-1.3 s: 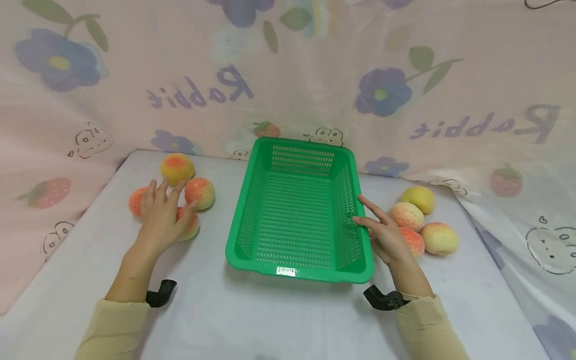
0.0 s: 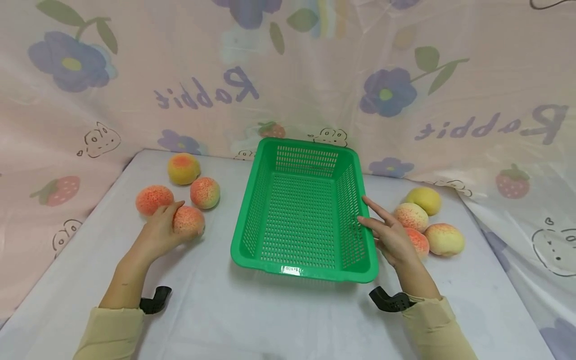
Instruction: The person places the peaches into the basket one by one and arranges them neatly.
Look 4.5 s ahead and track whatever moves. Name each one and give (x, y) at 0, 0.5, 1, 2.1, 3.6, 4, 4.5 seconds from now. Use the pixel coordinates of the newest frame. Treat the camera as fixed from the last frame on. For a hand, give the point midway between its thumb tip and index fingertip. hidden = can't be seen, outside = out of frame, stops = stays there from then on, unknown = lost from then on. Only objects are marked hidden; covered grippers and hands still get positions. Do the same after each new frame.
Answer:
pink speckled peach: (188, 223) (189, 219) (196, 210) (246, 170) (290, 147) (291, 148) (290, 155)
left hand: (192, 218) (192, 214) (200, 208) (249, 167) (294, 143) stops

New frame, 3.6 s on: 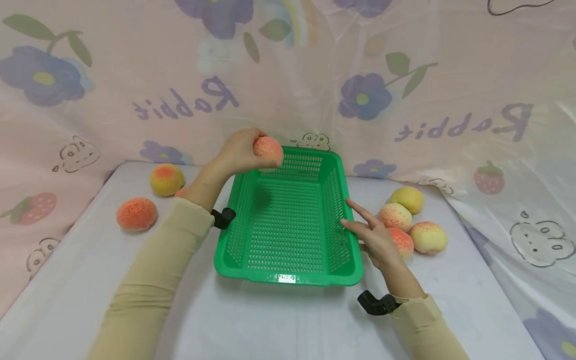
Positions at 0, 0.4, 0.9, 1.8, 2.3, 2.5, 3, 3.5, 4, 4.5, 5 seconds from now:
pink speckled peach: (267, 153) (271, 154) (271, 161) (271, 175) (271, 179) stops
left hand: (275, 149) (278, 151) (275, 151) (274, 166) (273, 171) (275, 174) (275, 168) (273, 157) (260, 144) (240, 138) (208, 149)

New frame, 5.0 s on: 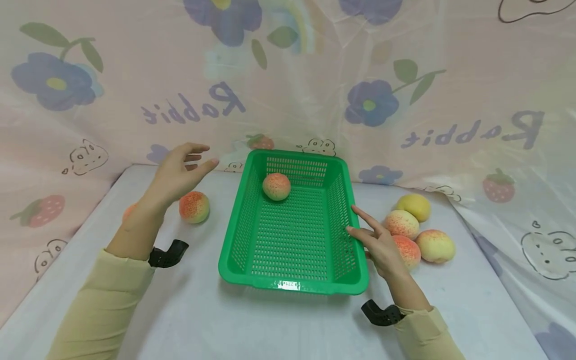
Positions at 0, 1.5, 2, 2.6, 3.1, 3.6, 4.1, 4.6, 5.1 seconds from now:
red and pale yellow peach: (194, 207) (194, 207) (194, 207) (194, 206) (194, 204) (199, 190) (213, 178) (230, 166) (257, 161)
left hand: (214, 153) (192, 189) (195, 195) (196, 196) (196, 195) (202, 178) (216, 166) (235, 155) (262, 152)

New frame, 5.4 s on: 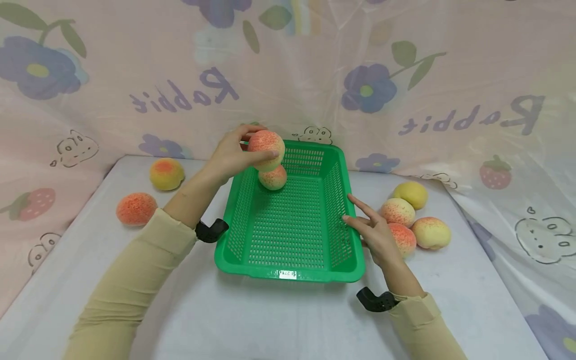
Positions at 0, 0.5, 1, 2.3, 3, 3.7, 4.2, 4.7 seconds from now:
red and pale yellow peach: (265, 150) (283, 147) (295, 149) (307, 176) stops
left hand: (272, 139) (288, 136) (300, 136) (312, 167) (313, 169) (307, 164) (306, 156) (305, 142)

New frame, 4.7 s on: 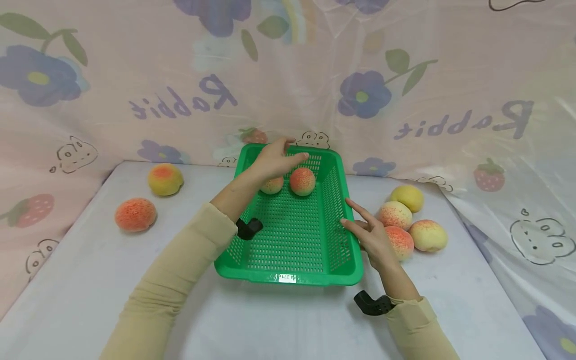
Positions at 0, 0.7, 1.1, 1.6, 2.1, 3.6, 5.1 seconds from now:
left hand: (303, 146) (281, 143) (255, 144) (217, 146) (189, 157) (138, 190) (149, 200)

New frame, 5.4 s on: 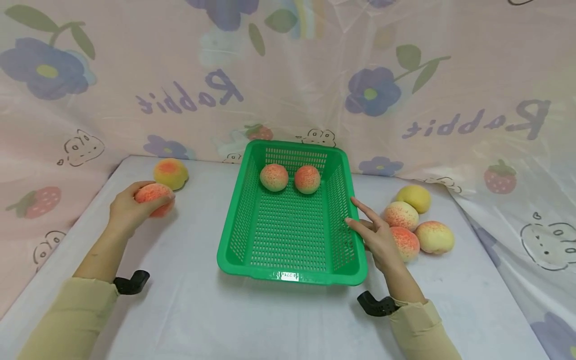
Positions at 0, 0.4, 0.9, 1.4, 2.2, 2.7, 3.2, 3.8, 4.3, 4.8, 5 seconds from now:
orange-red peach: (155, 200) (169, 191) (185, 186) (207, 179) (241, 171) (263, 165) (282, 164) (290, 175) (294, 187) (298, 195) (301, 198)
left hand: (162, 189) (177, 179) (196, 175) (219, 170) (254, 163) (276, 155) (294, 156) (302, 170) (305, 183) (311, 190) (313, 193)

